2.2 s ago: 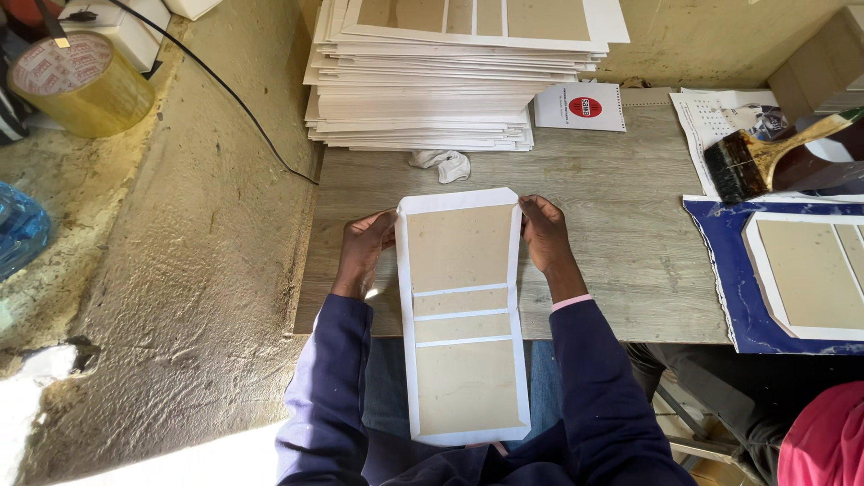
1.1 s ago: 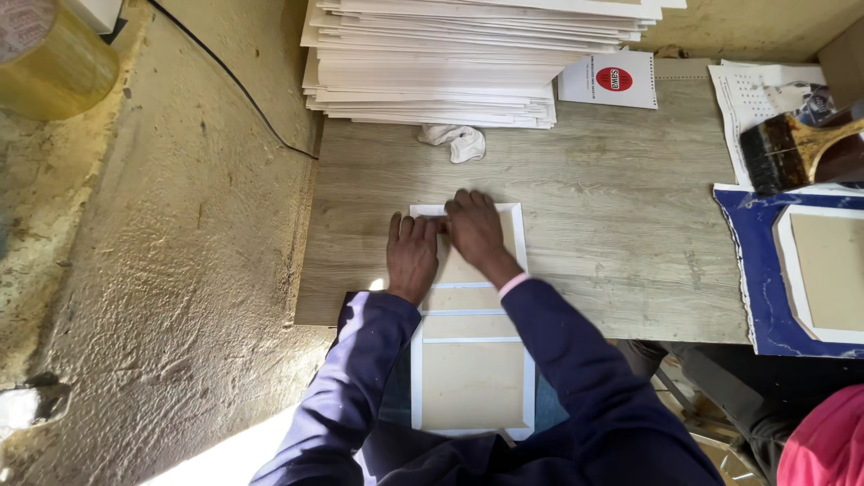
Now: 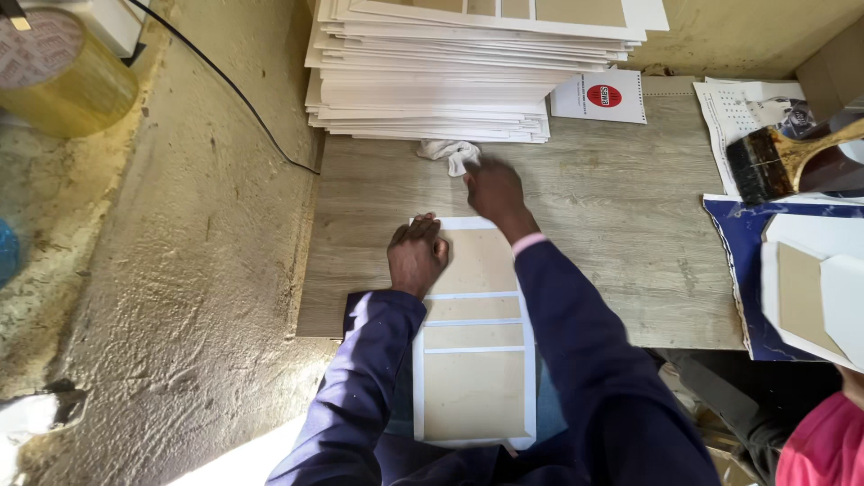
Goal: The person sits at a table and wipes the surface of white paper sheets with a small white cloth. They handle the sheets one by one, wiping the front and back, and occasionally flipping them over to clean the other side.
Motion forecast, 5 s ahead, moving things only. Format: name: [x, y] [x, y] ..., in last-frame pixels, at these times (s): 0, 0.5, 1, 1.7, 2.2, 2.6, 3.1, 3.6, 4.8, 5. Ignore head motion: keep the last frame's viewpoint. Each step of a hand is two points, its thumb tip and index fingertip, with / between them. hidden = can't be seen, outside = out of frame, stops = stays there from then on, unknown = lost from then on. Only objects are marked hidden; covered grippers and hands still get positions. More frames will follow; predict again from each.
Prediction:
white paper cover with brown cardboard panels: [471, 324] [470, 323] [478, 331] [495, 341] [493, 335] [493, 340] [495, 341] [494, 340] [487, 331] [488, 331]
small white cloth: [454, 155] [499, 194] [534, 157] stops
left hand: [437, 236]/[441, 221] [429, 236]/[436, 226] [374, 237]/[392, 229] [395, 221]/[426, 214] [428, 232]/[429, 223] [424, 234]/[424, 226] [428, 244]/[429, 235] [424, 248]/[430, 237] [450, 243]/[448, 223] [442, 248]/[448, 232]
right hand: [464, 177]/[463, 166] [504, 225]/[507, 219] [434, 419]/[429, 415] [544, 247]/[552, 254] [553, 220]/[553, 214] [554, 223]/[550, 223] [553, 224]/[545, 229] [555, 228]/[551, 229] [452, 244]/[461, 251] [457, 246]/[471, 230]

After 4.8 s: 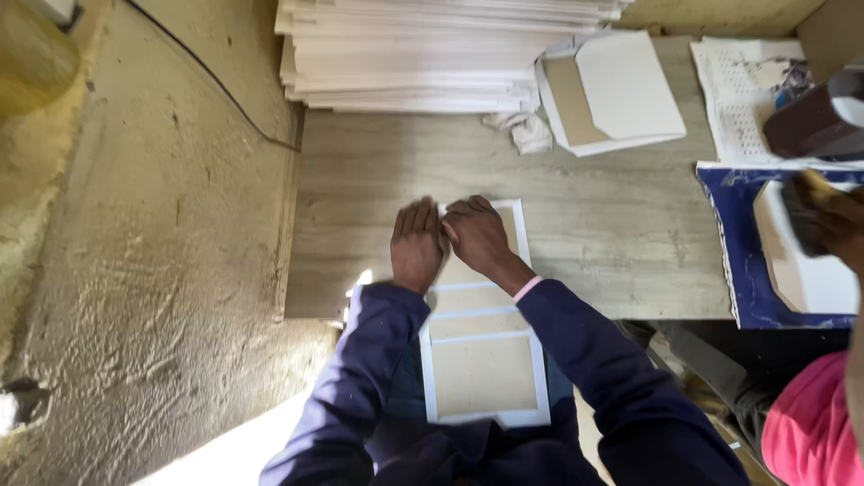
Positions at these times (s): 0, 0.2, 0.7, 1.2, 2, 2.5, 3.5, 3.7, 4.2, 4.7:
white paper cover with brown cardboard panels: [478, 311] [480, 311] [481, 310] [479, 308] [479, 310] [479, 314] [490, 202] [480, 243] [465, 239] [464, 236]
small white cloth: [522, 130] [522, 130] [522, 130] [448, 181] [403, 183] [585, 195] [548, 216] [616, 231] [487, 228] [488, 230]
left hand: [438, 223]/[435, 203] [430, 229]/[437, 212] [448, 220]/[448, 202] [443, 225]/[446, 211] [449, 233]/[445, 225] [409, 307]/[403, 339] [507, 265]/[513, 204] [480, 271]/[469, 240] [469, 244]/[441, 209] [467, 237]/[440, 205]
right hand: [441, 224]/[450, 230] [446, 226]/[460, 209] [476, 217]/[492, 220] [451, 212]/[463, 208] [410, 214]/[412, 206] [580, 229]/[585, 221] [555, 237]/[556, 231] [619, 239]/[626, 227] [488, 232]/[486, 228] [489, 231]/[492, 230]

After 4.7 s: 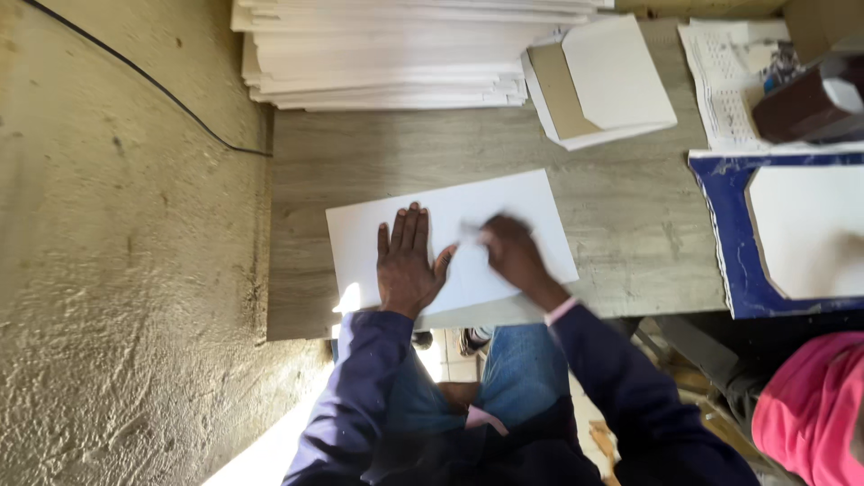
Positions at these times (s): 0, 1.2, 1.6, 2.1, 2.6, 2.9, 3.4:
small white cloth: [477, 234] [477, 212] [521, 219] [464, 187] [447, 224] [430, 240] [405, 202]
left hand: [456, 246]/[425, 212] [451, 246]/[425, 215] [446, 244]/[423, 213] [448, 245]/[424, 214] [429, 245]/[422, 212] [401, 239]/[404, 215] [392, 248]/[394, 220]
right hand: [478, 235]/[481, 233] [472, 218]/[475, 214] [522, 226]/[523, 224] [465, 193]/[466, 187] [455, 226]/[446, 223] [443, 250]/[432, 240] [415, 200]/[410, 195]

